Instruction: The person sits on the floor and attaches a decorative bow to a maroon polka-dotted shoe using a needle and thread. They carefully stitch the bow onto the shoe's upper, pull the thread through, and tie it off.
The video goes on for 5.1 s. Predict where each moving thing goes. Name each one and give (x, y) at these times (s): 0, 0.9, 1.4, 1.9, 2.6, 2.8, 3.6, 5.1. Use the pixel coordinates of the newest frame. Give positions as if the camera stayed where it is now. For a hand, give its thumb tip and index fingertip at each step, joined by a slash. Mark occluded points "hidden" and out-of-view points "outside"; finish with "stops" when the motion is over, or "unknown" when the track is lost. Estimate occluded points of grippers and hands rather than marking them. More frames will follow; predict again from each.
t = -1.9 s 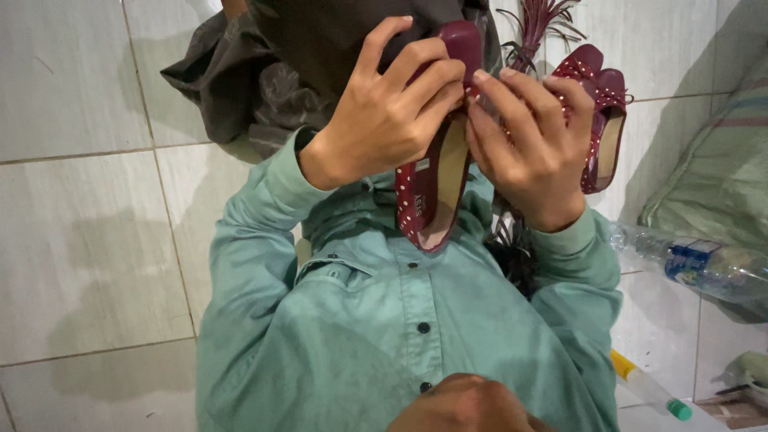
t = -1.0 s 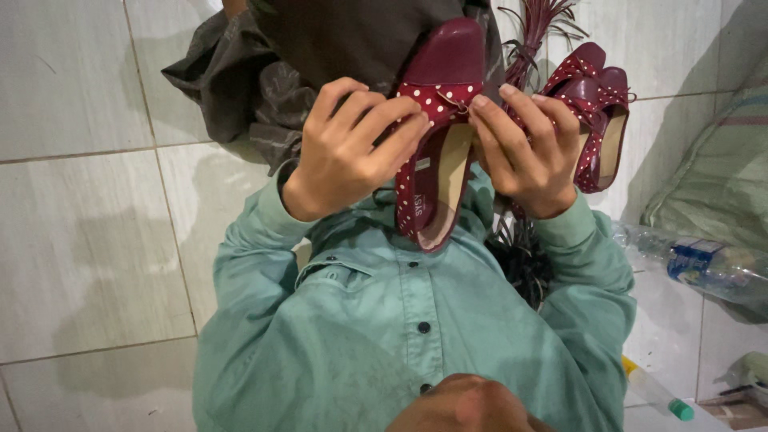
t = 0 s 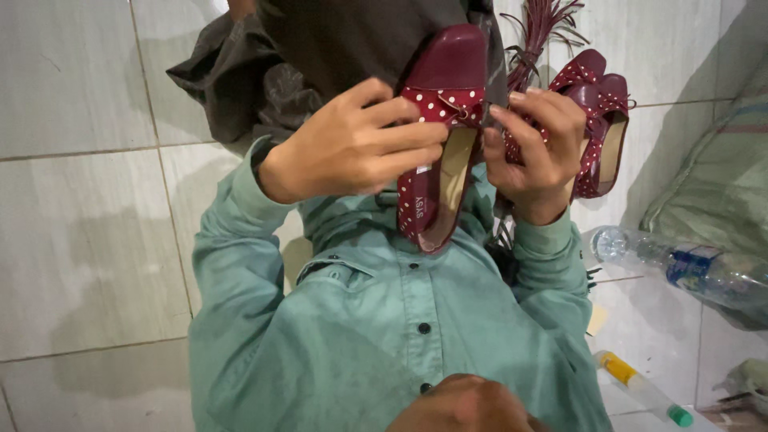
left hand: (410, 157)/(429, 147) (416, 145)/(435, 120) (416, 135)/(441, 109) (449, 128)/(454, 93) (430, 128)/(449, 112) (446, 130)/(443, 102) (420, 111)/(424, 101) (440, 88)/(419, 85)
right hand: (487, 121)/(496, 110) (490, 123)/(494, 113) (493, 122)/(495, 96) (495, 116)/(492, 95) (480, 110)/(487, 97) (483, 103)/(483, 87) (465, 121)/(472, 112) (466, 124)/(479, 124)

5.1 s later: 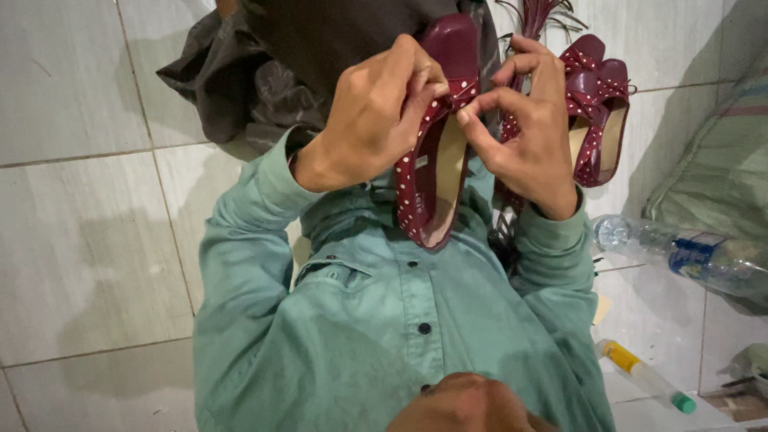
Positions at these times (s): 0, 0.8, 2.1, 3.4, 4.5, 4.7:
left hand: (439, 82)/(417, 79) (424, 115)/(447, 74) (444, 120)/(445, 105) (440, 112)/(448, 97) (439, 109)/(442, 91) (430, 110)/(443, 91)
right hand: (466, 119)/(479, 118) (475, 111)/(484, 95) (479, 109)/(488, 97) (483, 112)/(489, 95) (492, 100)/(481, 90) (491, 106)/(473, 98)

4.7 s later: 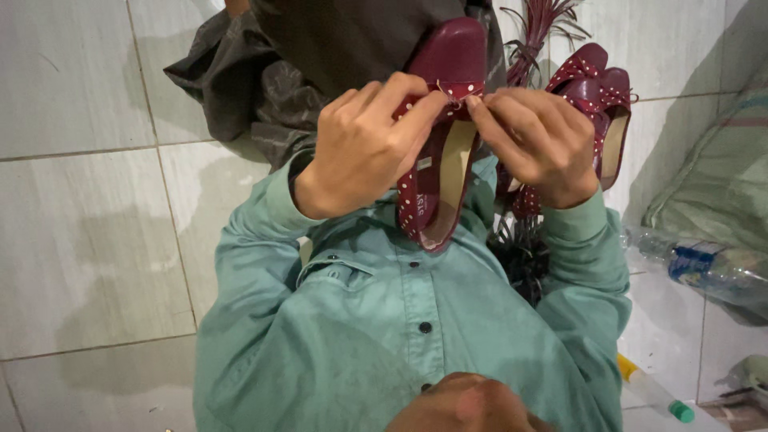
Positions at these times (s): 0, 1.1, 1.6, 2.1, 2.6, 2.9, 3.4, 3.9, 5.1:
left hand: (429, 112)/(442, 94) (429, 98)/(435, 69) (440, 114)/(456, 88) (445, 101)/(450, 82) (433, 104)/(428, 91) (435, 80)/(439, 58) (424, 101)/(416, 99) (432, 102)/(421, 101) (425, 106)/(421, 93)
right hand: (490, 109)/(471, 100) (461, 115)/(472, 111) (464, 118)/(476, 113) (463, 117)/(471, 112) (460, 112)/(473, 115) (469, 110)/(480, 105) (486, 105)/(494, 97) (478, 104)/(491, 96) (463, 124)/(474, 87)

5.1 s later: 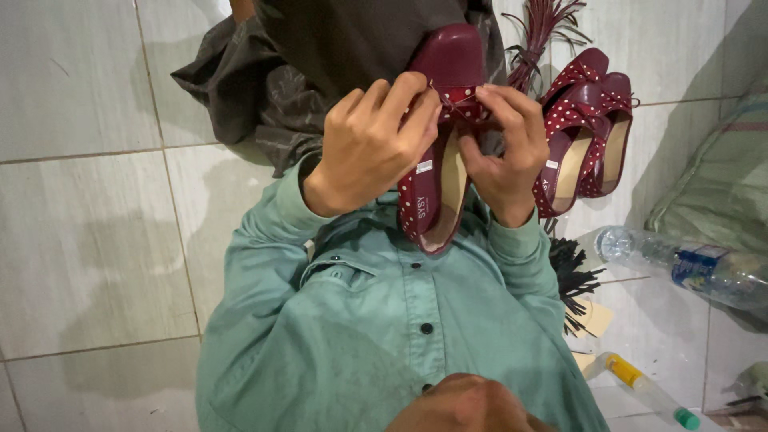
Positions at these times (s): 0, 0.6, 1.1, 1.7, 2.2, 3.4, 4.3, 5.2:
left hand: (434, 107)/(430, 94) (433, 111)/(426, 101) (444, 113)/(440, 101) (424, 113)/(401, 103) (441, 117)/(432, 109) (440, 126)/(431, 97) (452, 119)/(461, 98) (435, 106)/(438, 88)
right hand: (470, 125)/(482, 88) (468, 123)/(492, 92) (477, 125)/(495, 96) (505, 114)/(507, 89) (496, 85)/(488, 80) (483, 83)/(490, 71) (491, 83)/(484, 84) (516, 66)/(517, 61)

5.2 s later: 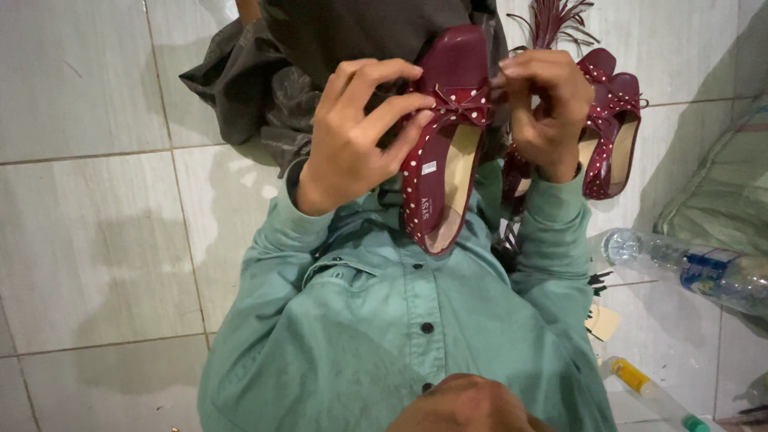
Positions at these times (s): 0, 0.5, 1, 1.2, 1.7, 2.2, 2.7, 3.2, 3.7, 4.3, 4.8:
left hand: (427, 112)/(429, 95) (428, 129)/(424, 113) (428, 128)/(432, 101) (430, 121)/(435, 92) (418, 101)/(419, 80) (445, 117)/(449, 88) (414, 104)/(423, 79) (438, 108)/(445, 80) (420, 112)/(439, 84) (439, 109)/(447, 81) (443, 98)/(445, 84)
right hand: (511, 70)/(511, 66) (501, 86)/(502, 81) (494, 99)/(500, 83) (481, 118)/(497, 105) (461, 121)/(470, 115) (462, 120)/(470, 115) (460, 117)/(470, 119) (462, 118)/(473, 118) stops

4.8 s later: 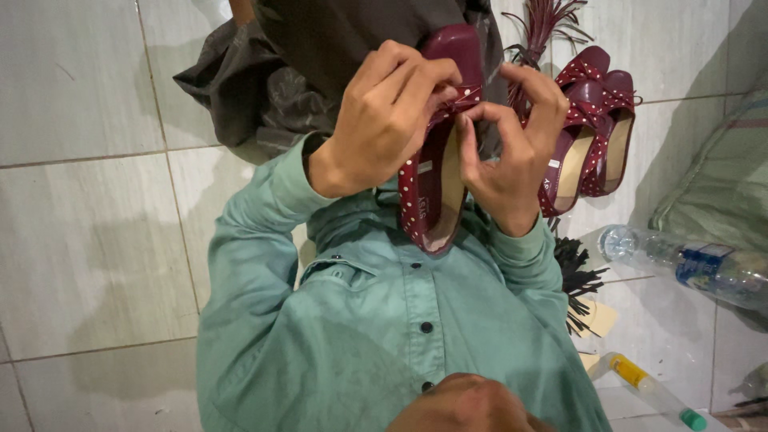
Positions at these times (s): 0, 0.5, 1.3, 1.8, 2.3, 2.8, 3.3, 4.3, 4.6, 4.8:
left hand: (446, 93)/(449, 79) (439, 79)/(431, 82) (435, 102)/(423, 104) (423, 93)/(400, 98) (435, 154)/(412, 78) (417, 135)/(406, 81) (421, 137)/(409, 88) (430, 126)/(428, 98) (432, 128)/(423, 95) (431, 133)/(421, 94)
right hand: (464, 119)/(474, 116) (465, 115)/(477, 123) (491, 100)/(503, 91) (511, 104)/(513, 93) (463, 146)/(499, 80) (478, 141)/(501, 95) (476, 139)/(500, 100) stops

